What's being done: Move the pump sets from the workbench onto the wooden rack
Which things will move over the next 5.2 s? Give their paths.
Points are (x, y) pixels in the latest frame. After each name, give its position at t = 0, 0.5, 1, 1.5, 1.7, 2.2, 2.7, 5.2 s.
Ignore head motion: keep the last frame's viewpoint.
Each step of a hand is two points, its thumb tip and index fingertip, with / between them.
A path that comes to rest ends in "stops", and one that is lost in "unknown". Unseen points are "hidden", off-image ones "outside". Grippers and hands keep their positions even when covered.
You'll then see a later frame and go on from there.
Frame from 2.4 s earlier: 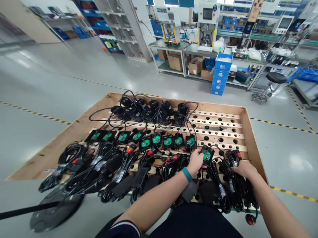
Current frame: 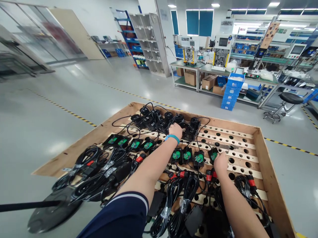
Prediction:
black controller box with green circuit board: (214, 156) (208, 159) (209, 160) (210, 160) (210, 160) (212, 161) (213, 165) (207, 162)
coiled black cable with adapter: (247, 193) (247, 193) (247, 193) (247, 193) (250, 208) (258, 218) (252, 218) hidden
left hand: (178, 129)/(176, 123) (181, 132)/(179, 130) (198, 150)/(196, 139) (189, 150)/(184, 139) (190, 147)/(186, 140) (215, 166)/(214, 152) (213, 172)/(218, 161) (176, 199)/(179, 191)
right hand: (219, 154)/(220, 156) (215, 161)/(214, 160) (208, 158)/(213, 161) (223, 174)/(228, 170) (255, 204)/(259, 197) (238, 225)/(231, 210) (271, 232)/(281, 227) (189, 116)/(190, 119)

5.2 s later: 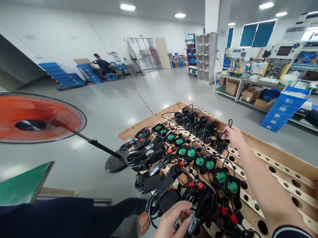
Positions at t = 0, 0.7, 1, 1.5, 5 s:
left hand: (191, 216)/(196, 206) (223, 166)/(217, 150) (224, 161)/(214, 150) (226, 167)/(218, 150) unknown
right hand: (226, 126)/(226, 129) (218, 129)/(218, 129) (220, 133)/(222, 134) unknown

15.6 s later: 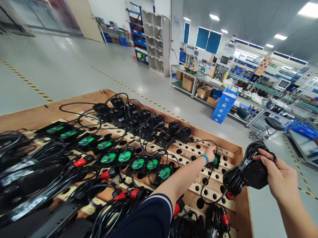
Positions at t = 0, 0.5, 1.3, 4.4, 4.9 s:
black controller box with green circuit board: (215, 160) (211, 163) (193, 185) hidden hidden
coiled black cable with adapter: (248, 171) (237, 167) (226, 164) hidden hidden
left hand: (214, 154)/(216, 147) (210, 158)/(214, 151) (191, 177)/(194, 168) unknown

